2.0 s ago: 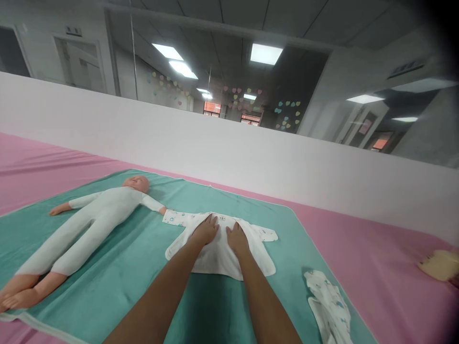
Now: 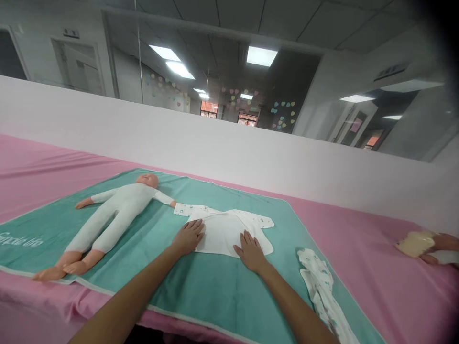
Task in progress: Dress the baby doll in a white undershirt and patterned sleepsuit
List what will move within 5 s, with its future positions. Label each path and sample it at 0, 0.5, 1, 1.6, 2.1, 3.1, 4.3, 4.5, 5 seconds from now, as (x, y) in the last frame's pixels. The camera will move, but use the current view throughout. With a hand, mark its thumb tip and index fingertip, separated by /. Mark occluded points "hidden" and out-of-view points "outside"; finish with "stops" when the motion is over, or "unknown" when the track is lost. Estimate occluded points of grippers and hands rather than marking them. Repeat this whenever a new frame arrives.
left hand: (203, 233)/(205, 225) (207, 232)/(210, 233) (229, 219)/(230, 211) (224, 218)/(228, 215) (222, 219)/(224, 214) (215, 233)/(212, 223) (225, 252)/(230, 241) (221, 251)/(225, 239) (223, 253)/(227, 249)
right hand: (236, 245)/(241, 234) (215, 238)/(217, 225) unknown

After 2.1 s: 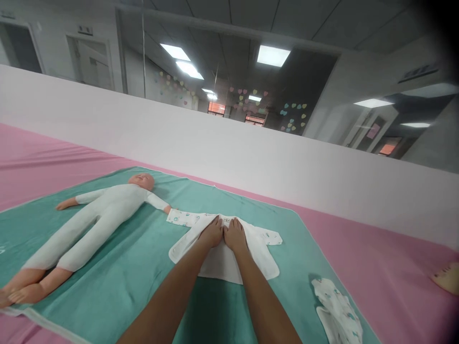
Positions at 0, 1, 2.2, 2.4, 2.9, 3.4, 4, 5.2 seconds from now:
left hand: (221, 231)/(225, 224) (212, 251)/(209, 237) (222, 280)/(229, 263) (217, 278)/(224, 261) (219, 284)/(225, 276) (216, 277)/(213, 283) (218, 278)/(224, 262) (208, 266)/(209, 252)
right hand: (226, 227)/(232, 219) (232, 252)/(241, 241) (232, 280)/(235, 259) (254, 271)/(254, 259) (278, 266)/(278, 264) (283, 274)/(279, 262) (236, 278)/(229, 263) (216, 233)/(224, 223)

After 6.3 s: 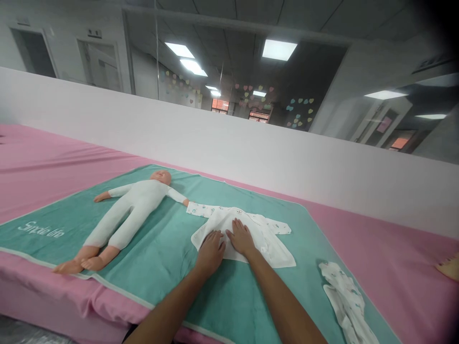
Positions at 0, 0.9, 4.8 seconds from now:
white patterned baby shirt: (239, 235) (238, 235) (227, 236)
baby doll with white cloth body: (141, 199) (141, 199) (258, 231)
left hand: (223, 241)/(225, 237) (226, 252)/(229, 245) (214, 221)/(213, 213)
right hand: (229, 231)/(233, 221) (246, 248)/(254, 238) (279, 227)/(263, 223)

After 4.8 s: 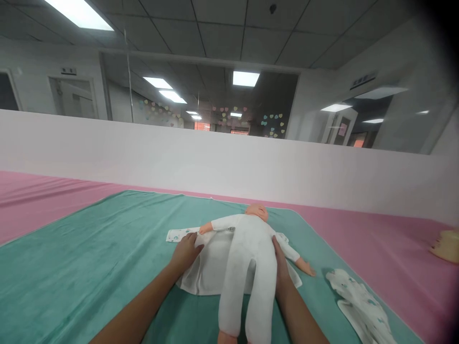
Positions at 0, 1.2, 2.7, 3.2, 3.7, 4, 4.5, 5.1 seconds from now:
white patterned baby shirt: (219, 262) (216, 263) (217, 245) (220, 247) (221, 244) (223, 239) (226, 241) (234, 257)
baby doll with white cloth body: (252, 248) (255, 257) (227, 253) (229, 257) (230, 255) (230, 254) (231, 256) (237, 258)
left hand: (202, 245)/(200, 236) (201, 230)/(202, 232) (206, 242)/(206, 250) (205, 291)/(200, 294) (227, 274)/(211, 294) (229, 245)/(222, 264) (239, 256)/(238, 270) (259, 244)/(253, 257)
right hand: (274, 239)/(257, 237) (271, 241)/(262, 239) (248, 242)/(242, 240) (244, 247)/(245, 238) (244, 246)/(246, 237) (246, 245)/(247, 237) (247, 243)/(245, 238) (258, 248)/(256, 240)

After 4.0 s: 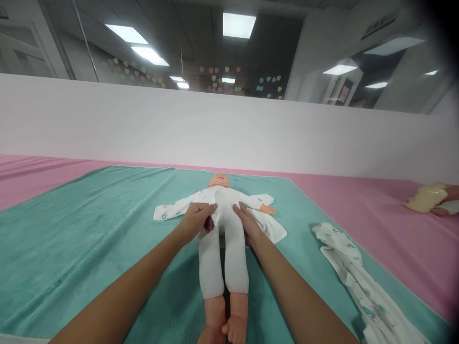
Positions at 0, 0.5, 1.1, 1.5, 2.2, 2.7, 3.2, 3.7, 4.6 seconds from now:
white patterned baby shirt: (211, 201) (214, 203) (224, 219) (242, 224) (242, 224) (244, 221) (250, 216) (230, 211) (226, 214)
baby doll with white cloth body: (222, 217) (221, 218) (223, 219) (220, 217) (207, 217) (207, 217) (214, 220) (215, 217) (219, 222)
left hand: (218, 206)/(211, 224) (228, 216)/(228, 228) (249, 203)/(243, 215) (256, 195)/(259, 182) (240, 199)/(245, 198) (240, 200)/(239, 200) (252, 197)/(252, 194) (223, 186)/(228, 187) (220, 216)/(223, 216)
right hand: (237, 207)/(238, 202) (238, 206)/(236, 202) (249, 210)/(248, 204) (248, 213)/(243, 198) (258, 210)/(262, 212) (274, 198)/(274, 197) (260, 206)/(257, 194) (254, 214)/(241, 201) (241, 207)/(247, 218)

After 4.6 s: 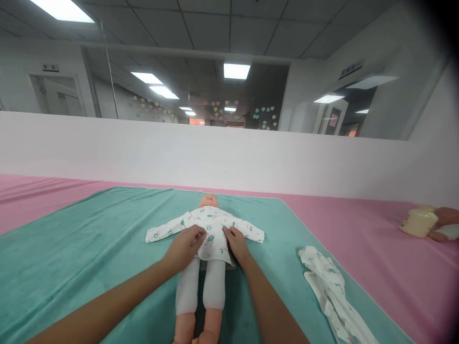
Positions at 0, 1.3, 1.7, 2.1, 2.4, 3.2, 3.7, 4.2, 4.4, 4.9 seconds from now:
left hand: (203, 236)/(207, 236) (205, 206)/(208, 208) stops
right hand: (225, 228)/(231, 239) (210, 209)/(212, 213) (215, 207)/(213, 209) (214, 208)/(211, 210) (214, 210)/(212, 213) (212, 208)/(209, 209) stops

